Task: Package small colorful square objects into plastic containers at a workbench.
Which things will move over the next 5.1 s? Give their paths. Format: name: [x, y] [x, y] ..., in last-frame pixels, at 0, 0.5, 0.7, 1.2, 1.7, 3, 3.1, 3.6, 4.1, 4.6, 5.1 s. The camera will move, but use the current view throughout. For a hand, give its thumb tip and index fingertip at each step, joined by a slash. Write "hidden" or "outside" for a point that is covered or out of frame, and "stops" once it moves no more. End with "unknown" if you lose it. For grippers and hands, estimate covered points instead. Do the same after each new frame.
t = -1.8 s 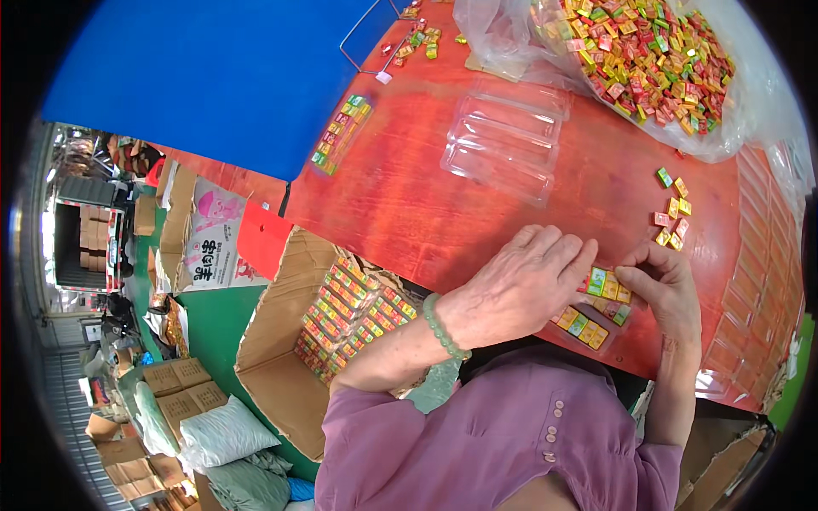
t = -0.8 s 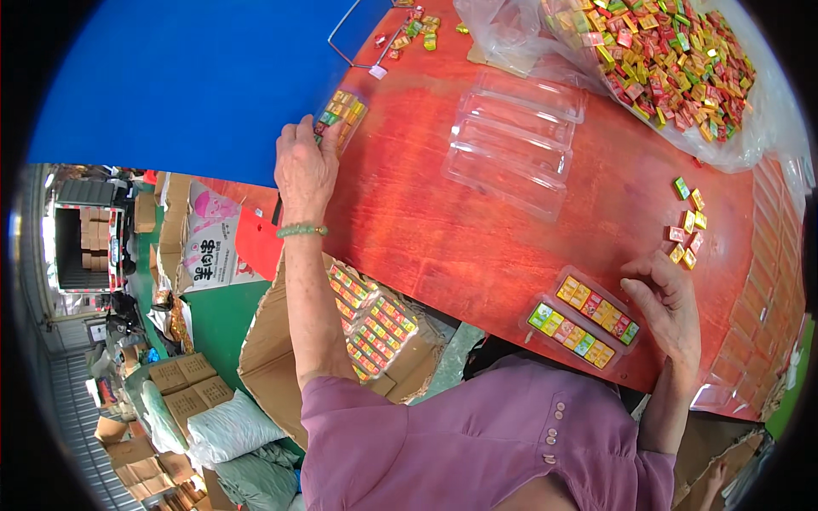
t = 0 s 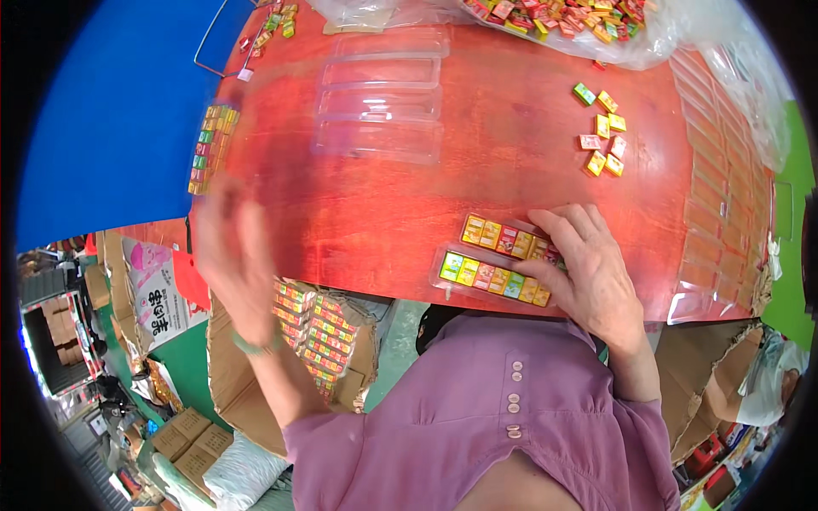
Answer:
clear tray filled with candies: [511, 241] [515, 242] [535, 235] [495, 273] [499, 282] [242, 163] [248, 160] [247, 150] [231, 147] [229, 160] [229, 160]
clear tray filled with candies: [495, 278] [495, 281] [495, 281] [497, 297] [497, 303] hidden hidden hidden hidden hidden hidden
left hand: [259, 202]/[227, 175] [469, 303]/[472, 274] [468, 303]/[469, 272] [473, 313]/[469, 242] [481, 310]/[497, 248] [254, 184]/[228, 177] [260, 175]/[227, 172] [263, 171]/[248, 149] [248, 163]/[236, 138] [326, 141]/[306, 99] [420, 101]/[389, 54]
right hand: [525, 274]/[534, 219] [541, 245]/[554, 239] [558, 239]/[569, 245] [513, 269]/[525, 266] [513, 295]/[524, 260] [499, 287]/[481, 204] [506, 286]/[496, 212] [517, 294]/[515, 228] [514, 290]/[513, 230] [513, 247]/[512, 192] [545, 155]/[564, 105]

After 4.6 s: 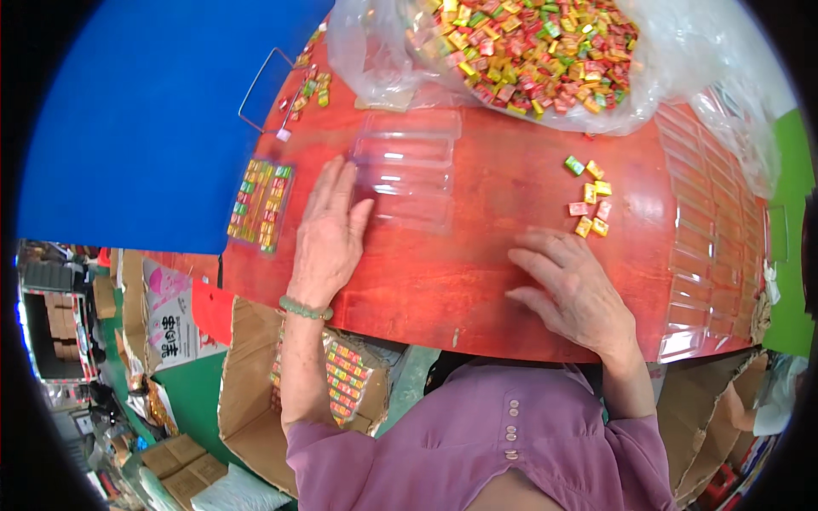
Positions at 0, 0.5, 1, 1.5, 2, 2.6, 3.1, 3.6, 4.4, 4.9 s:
clear plastic tray: [401, 213] [410, 217] [462, 250] [456, 253] [456, 253] [452, 252] [427, 258] [439, 263] stops
clear plastic tray: [403, 183] [403, 183] [403, 183] [403, 183] [431, 199] [464, 218] [427, 223] [442, 232] stops
clear plastic tray: [403, 153] [419, 157] [466, 188] [473, 191] [468, 189] [462, 186] [422, 188] [427, 195] stops
clear plastic tray: [413, 125] [420, 128] [479, 155] [489, 163] [486, 161] [482, 159] [436, 159] [441, 164] stops
red candy with white inner wrapper: hidden hidden hidden hidden hidden hidden hidden hidden [602, 276] [591, 320]
pink wrapped candy: hidden hidden hidden hidden hidden hidden [546, 247] [551, 259] [558, 279] [568, 287]
left hand: [363, 203]/[347, 164] [443, 173]/[418, 129] [502, 208]/[475, 151] [486, 113]/[467, 55] [529, 128]/[526, 104] [506, 192]/[487, 143] [458, 193]/[433, 146] [547, 256]/[565, 232] [554, 291]/[555, 258] [583, 328]/[593, 304]
right hand: [516, 301]/[516, 255] [548, 220]/[565, 175] [559, 234]/[572, 189] [540, 100]/[529, 70] [559, 138]/[545, 112] [570, 199]/[570, 163] [565, 219]/[560, 195] [598, 222]/[594, 216] [597, 285]/[598, 266] [594, 332]/[599, 323]

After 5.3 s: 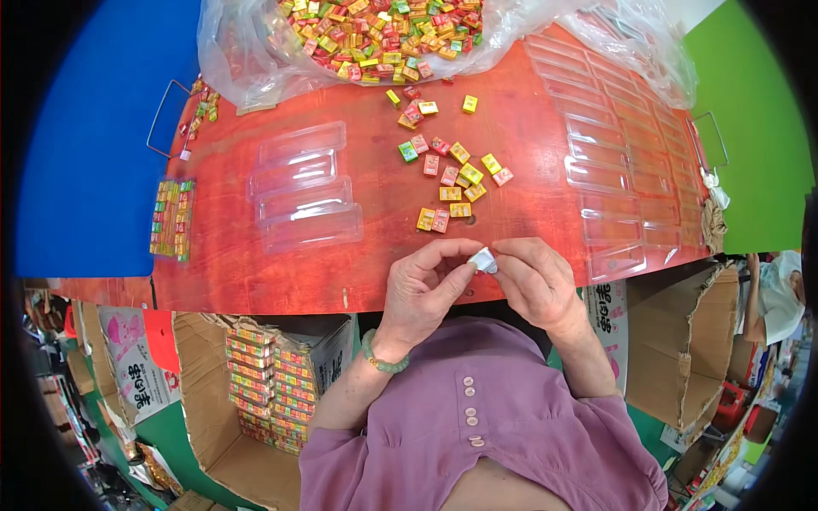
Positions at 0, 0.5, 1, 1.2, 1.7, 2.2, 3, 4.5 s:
red candy with white inner wrapper: [483, 261] [296, 223] hidden hidden hidden hidden hidden hidden
pink wrapped candy: [441, 221] [441, 221] [441, 221] [441, 221] [447, 236] [446, 236] [444, 234] [447, 241]
yellow wrapped candy: [426, 218] [426, 218] [426, 218] [431, 221] hidden hidden hidden [426, 236]
yellow wrapped candy: [460, 210] [460, 210] [460, 210] [460, 210] [460, 210] [452, 219] [465, 232] [466, 243]
yellow wrapped candy: [474, 192] [474, 192] [474, 192] [474, 192] [474, 192] [467, 219] [480, 231] [483, 241]
left hand: [473, 269]/[479, 246] [286, 231]/[286, 213] [314, 212]/[311, 186] [419, 256]/[429, 227] [441, 251]/[441, 225] [445, 247]/[439, 224] [443, 249]/[436, 219] [443, 254]/[442, 225]
right hand: [500, 267]/[497, 256] [485, 256]/[486, 250] [495, 214]/[494, 204] [495, 215]/[494, 195] [494, 223]/[493, 203] [477, 236]/[466, 213] [477, 252]/[472, 225] [516, 193]/[517, 176]

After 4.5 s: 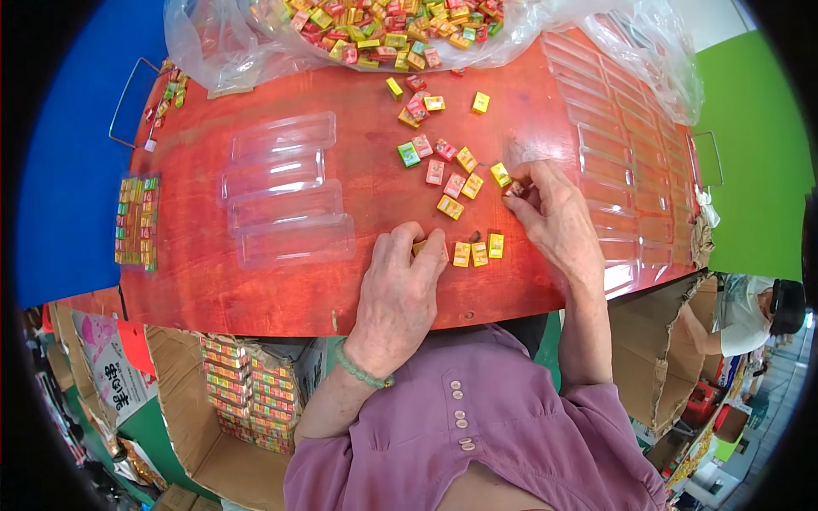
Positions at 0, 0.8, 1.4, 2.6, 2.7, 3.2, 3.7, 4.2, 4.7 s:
yellow wrapped candy: [461, 254] [459, 254] [453, 254] [455, 253] [456, 253] [461, 253] [460, 254] [461, 258] [293, 250]
yellow wrapped candy: [479, 253] [478, 251] [470, 242] [470, 242] [475, 250] [480, 249] [476, 255] [474, 260] [309, 250]
yellow wrapped candy: [450, 207] [450, 207] [450, 207] [486, 216] [491, 218] [497, 231] [489, 252] hidden hidden
yellow wrapped candy: [496, 245] [491, 248] [489, 212] [501, 214] [504, 216] [509, 230] [500, 251] hidden hidden
pink wrapped candy: [515, 189] [504, 247] hidden hidden hidden hidden hidden hidden hidden
left hand: [434, 264]/[436, 234] [450, 268]/[454, 236] [445, 269]/[443, 240] [448, 267]/[444, 239] [448, 269]/[447, 236] [457, 268]/[451, 237] [451, 274]/[453, 231] [449, 273]/[447, 246] [288, 266]/[282, 237]
right hand: [516, 199]/[518, 182] [493, 266]/[486, 233] [497, 226]/[490, 196] [492, 233]/[489, 201] [499, 238]/[494, 203] [508, 246]/[497, 216] [490, 273]/[482, 236] [484, 273]/[479, 244] [324, 263]/[308, 240]

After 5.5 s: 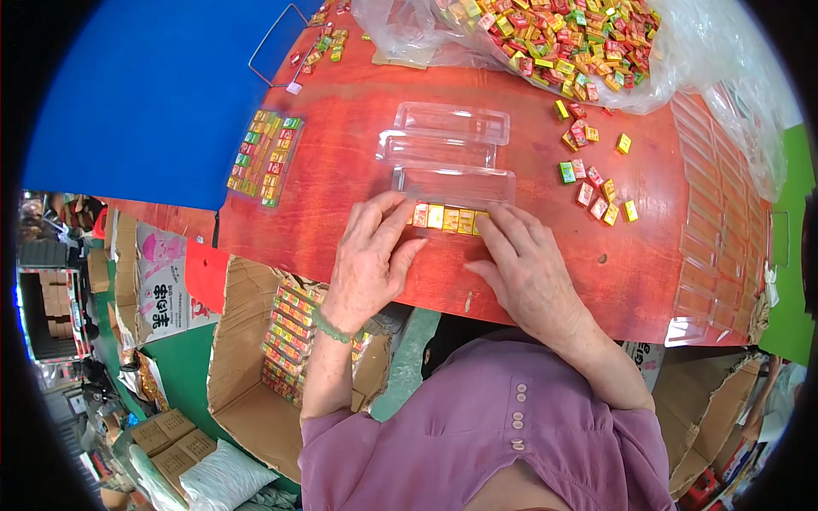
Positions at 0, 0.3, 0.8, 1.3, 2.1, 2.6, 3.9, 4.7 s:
clear plastic tray: [446, 220] [448, 219] [448, 219] [455, 220] [453, 261] [318, 176] [279, 152] [279, 152]
yellow wrapped candy: [479, 224] [479, 224] [479, 223] [479, 223] [477, 259] hidden hidden hidden
pink wrapped candy: hidden hidden hidden [494, 226] [493, 258] [340, 150] hidden hidden
yellow wrapped candy: [630, 211] [630, 211] [630, 211] [630, 211] hidden hidden [618, 196] [619, 237]
left hand: [415, 243]/[411, 199] [441, 266]/[426, 204] [446, 276]/[433, 208] [452, 285]/[433, 209] [456, 284]/[445, 234] [330, 198]/[300, 166] [226, 241]/[221, 225] [562, 232]/[584, 198]
right hand: [475, 271]/[479, 215] [467, 301]/[474, 223] [457, 304]/[456, 226] [558, 258]/[576, 189] [592, 252]/[600, 204] [589, 246]/[598, 201] [605, 252]/[616, 209] [601, 251]/[610, 210]

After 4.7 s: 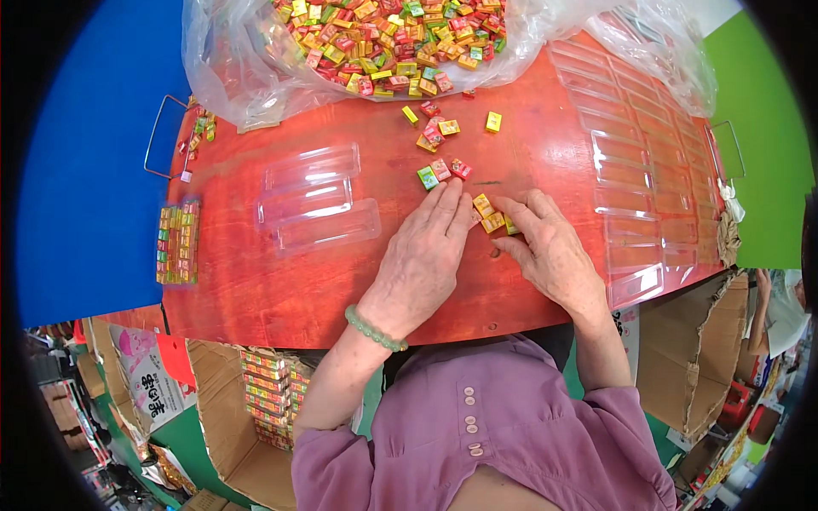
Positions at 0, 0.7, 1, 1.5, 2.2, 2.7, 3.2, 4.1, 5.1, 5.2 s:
green wrapped candy: [427, 178] [427, 178] [427, 178] [431, 176] [475, 237] [476, 245] [483, 256] [475, 256] stops
pink wrapped candy: [474, 217] [469, 231] [443, 226] hidden hidden hidden [465, 260] stops
orange-yellow wrapped candy: [483, 206] [483, 206] [483, 206] [471, 205] [483, 234] [485, 242] [495, 255] [494, 252] [484, 253] [486, 253]
yellow wrapped candy: [493, 222] [491, 220] [500, 202] [487, 204] [499, 232] hidden hidden hidden [497, 252] hidden
yellow wrapped candy: [510, 225] [505, 228] [515, 206] [514, 217] [513, 232] hidden hidden [516, 240] hidden hidden
left hand: [452, 237]/[462, 196] [465, 242]/[460, 227] [440, 232]/[434, 222] [442, 217]/[423, 169] [469, 273]/[466, 225] [469, 278]/[468, 230] [474, 279]/[463, 237] [445, 186]/[439, 172] [449, 284]/[449, 246] [457, 278]/[455, 243]
right hand: [502, 242]/[498, 198] [493, 233]/[502, 211] [508, 218]/[505, 187] [480, 219]/[471, 185] [497, 251]/[487, 215] [488, 255]/[482, 224] [500, 267]/[492, 236] [492, 276]/[484, 233] [498, 268]/[486, 233] [503, 266]/[492, 233]

